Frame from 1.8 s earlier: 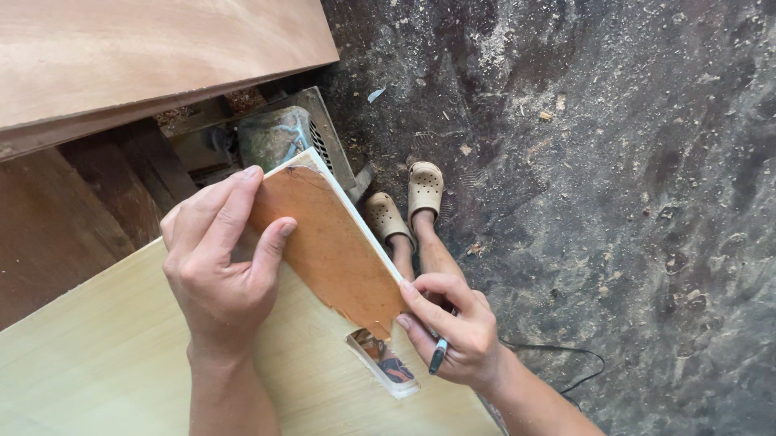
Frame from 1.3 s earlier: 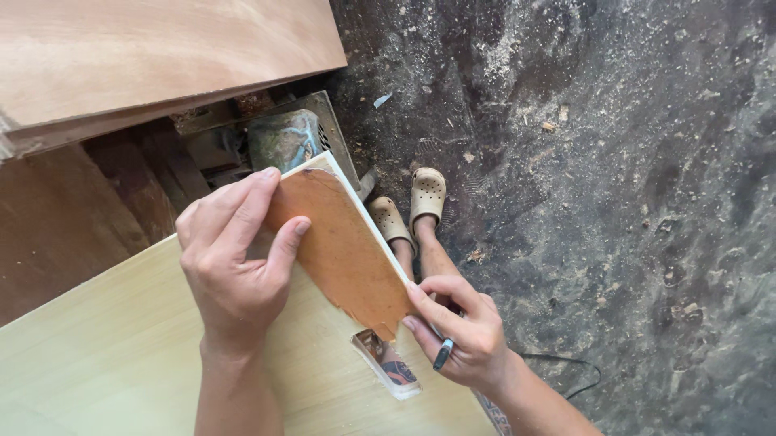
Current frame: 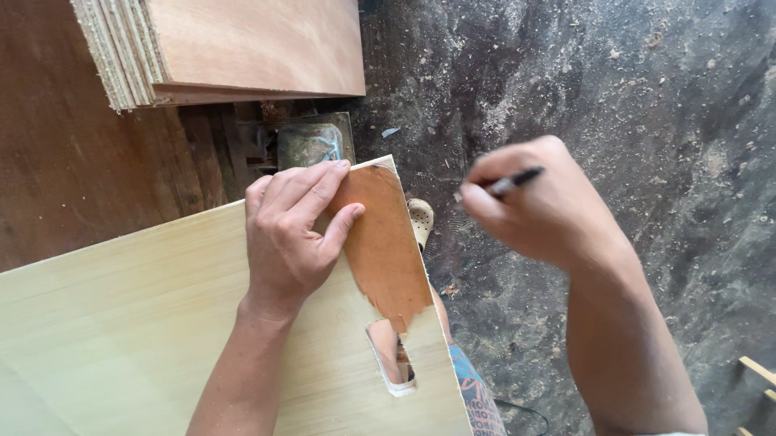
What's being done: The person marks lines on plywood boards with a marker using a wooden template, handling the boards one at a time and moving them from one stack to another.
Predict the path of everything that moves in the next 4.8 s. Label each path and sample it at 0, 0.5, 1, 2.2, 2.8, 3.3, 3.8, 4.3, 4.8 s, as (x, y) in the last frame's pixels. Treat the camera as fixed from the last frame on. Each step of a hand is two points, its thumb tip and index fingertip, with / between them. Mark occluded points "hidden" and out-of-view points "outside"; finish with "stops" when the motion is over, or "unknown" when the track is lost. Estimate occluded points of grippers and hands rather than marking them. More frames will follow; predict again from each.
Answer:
orange-brown wooden template: (383, 245) (366, 257) (272, 303) outside outside outside outside outside outside
black-capped marking pen: (503, 185) (455, 229) (327, 303) outside outside outside outside outside outside
left hand: (360, 206)/(344, 166) (363, 232)/(322, 167) outside outside outside outside outside outside outside
right hand: (469, 188)/(467, 188) (429, 252)/(443, 203) (304, 302)/(305, 299) outside outside outside outside outside outside

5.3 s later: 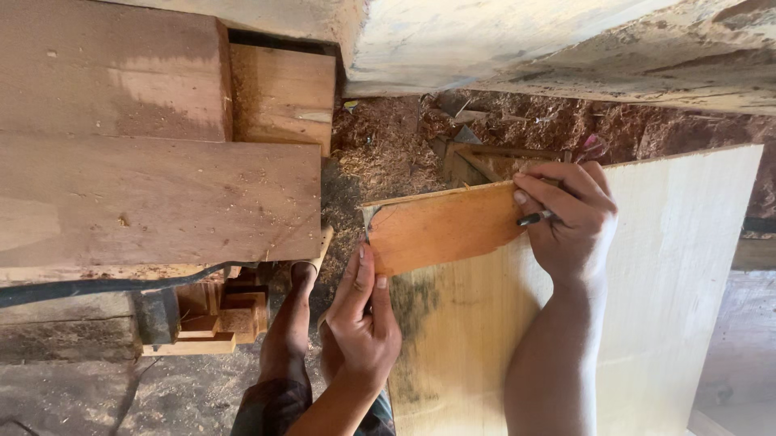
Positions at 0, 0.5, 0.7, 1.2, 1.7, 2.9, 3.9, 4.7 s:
orange-brown wooden template: (449, 226) (448, 227) (448, 227) (447, 225) (447, 228) (450, 227) (425, 241) (428, 252)
black-capped marking pen: (540, 216) (541, 217) (540, 216) (540, 211) (538, 213) (539, 215) (443, 216) (385, 170)
left hand: (378, 276)/(369, 249) (379, 275)/(368, 249) (379, 275)/(370, 250) (378, 276)/(369, 250) (379, 276)/(367, 247) (378, 274)/(369, 248) (403, 244)/(401, 240) (407, 244)/(402, 250)
right hand: (519, 187)/(518, 176) (519, 189)/(520, 178) (519, 190)/(519, 179) (518, 190)/(519, 177) (521, 191)/(519, 177) (517, 187)/(518, 178) (403, 226)/(399, 211) (365, 206)/(367, 206)

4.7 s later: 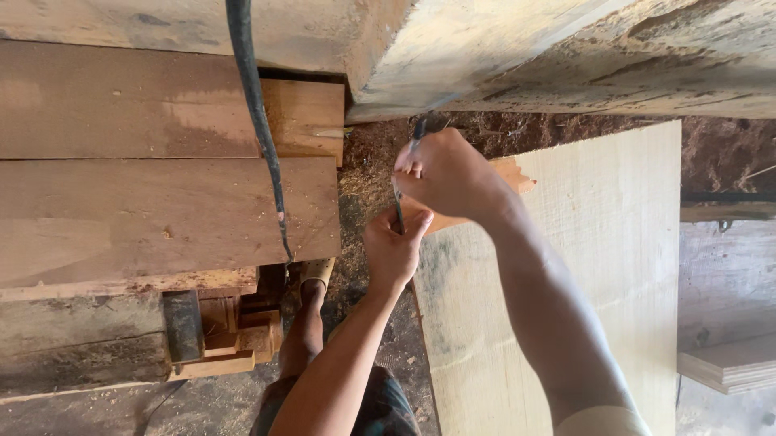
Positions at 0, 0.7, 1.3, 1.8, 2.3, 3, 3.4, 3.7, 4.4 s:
orange-brown wooden template: (444, 218) (450, 214) (457, 198) (460, 201) (458, 212) (445, 200) stops
black-capped marking pen: (412, 145) (412, 139) (503, 129) (583, 199) (514, 202) (505, 185) stops
left hand: (427, 213)/(422, 221) (428, 213)/(425, 213) (427, 218)/(424, 223) (415, 234)/(400, 210) (411, 254)/(396, 230) (400, 243)/(384, 222) (396, 248)/(379, 222) (397, 249)/(382, 225) (397, 249)/(389, 225)
right hand: (400, 173)/(399, 176) (404, 167)/(400, 167) (482, 131)/(476, 135) (551, 175)/(547, 169) (493, 194)/(510, 173) (482, 181)/(501, 156) (481, 184)/(499, 157) (484, 185)/(494, 154) (483, 180)/(493, 154)

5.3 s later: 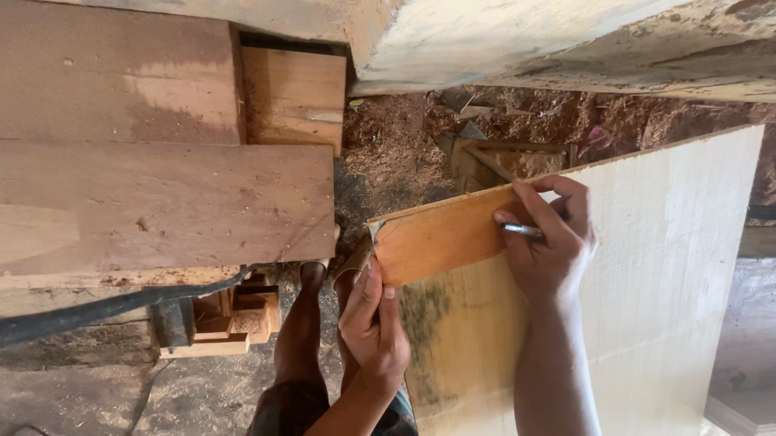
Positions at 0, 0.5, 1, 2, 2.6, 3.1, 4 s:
orange-brown wooden template: (449, 235) (447, 235) (449, 236) (457, 235) (502, 221) stops
black-capped marking pen: (524, 230) (525, 228) (528, 228) (579, 224) (402, 192) (398, 193) (368, 179)
left hand: (386, 287)/(376, 259) (385, 286)/(376, 260) (376, 291)/(365, 260) (414, 245)/(408, 236) (415, 246)/(404, 237) (415, 246)/(408, 253) (415, 247)/(409, 248)
right hand: (504, 209)/(516, 183) (503, 212)/(516, 184) (499, 212)/(515, 185) (519, 209)/(491, 206) (379, 235)/(378, 231) (381, 226)/(384, 232) (375, 207)/(384, 213)

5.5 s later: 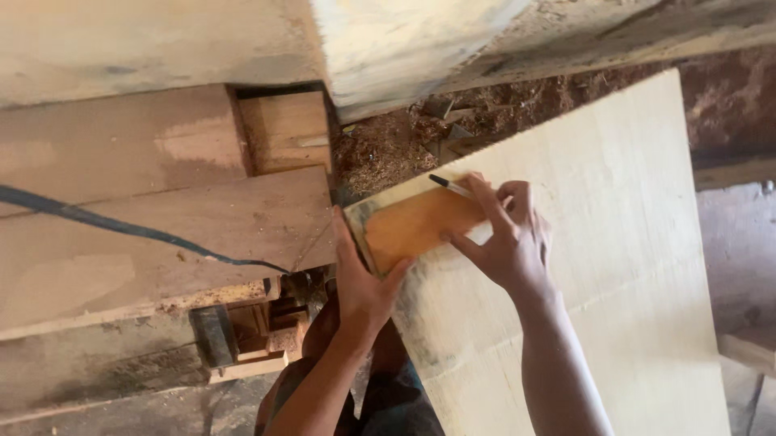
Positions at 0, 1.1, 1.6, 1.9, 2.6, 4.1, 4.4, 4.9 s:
orange-brown wooden template: (427, 220) (676, 292) (467, 366) (433, 355) (433, 345) (442, 340) (489, 327) (737, 290)
black-capped marking pen: (458, 190) (722, 333) (584, 279) (417, 223) (415, 229) (482, 196) (619, 263) (753, 402)
left hand: (412, 259)/(333, 211) (685, 321)/(719, 284) (458, 350)/(465, 344) (422, 355)/(431, 343) (427, 347)/(418, 345) (436, 339)/(434, 328) (473, 310)/(458, 330) (626, 231)/(609, 185)
right hand: (454, 239)/(480, 181) (671, 329)/(682, 339) (534, 254)/(523, 253) (380, 218)/(379, 214) (373, 223)/(374, 215) (458, 200)/(447, 203) (592, 262)/(551, 255) (718, 331)/(741, 322)

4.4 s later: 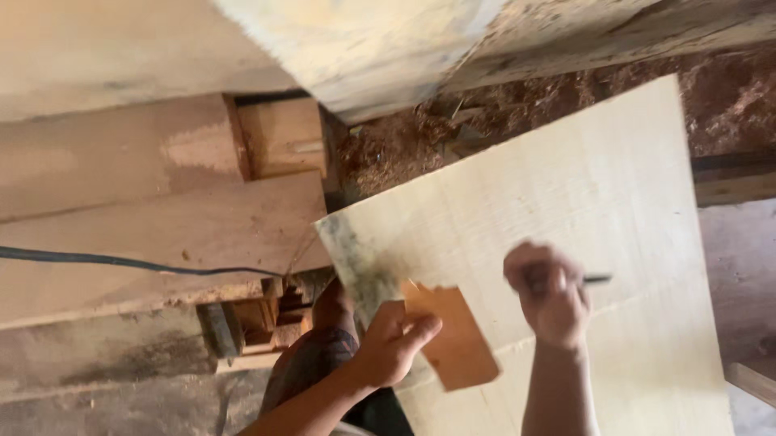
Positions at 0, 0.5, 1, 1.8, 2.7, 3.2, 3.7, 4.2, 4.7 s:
orange-brown wooden template: (452, 337) (724, 312) (620, 172) (709, 155) (660, 139) (654, 137) (652, 137) stops
black-capped marking pen: (580, 280) outside (629, 184) outside (733, 132) (717, 154) (736, 160) (741, 161) (745, 167)
left hand: (436, 319)/(423, 338) (592, 245)/(579, 195) (598, 178)/(612, 114) (595, 159)/(589, 109) (618, 159)/(646, 103) (590, 151)/(606, 116) (582, 153)/(602, 119) stops
right hand: (550, 278)/(513, 267) (698, 356)/(726, 349) (601, 196)/(668, 140) (773, 166)/outside (689, 141)/(739, 106) (698, 134)/(737, 115) (709, 143)/(736, 118) (709, 141)/(734, 120) (712, 152)/(732, 132)

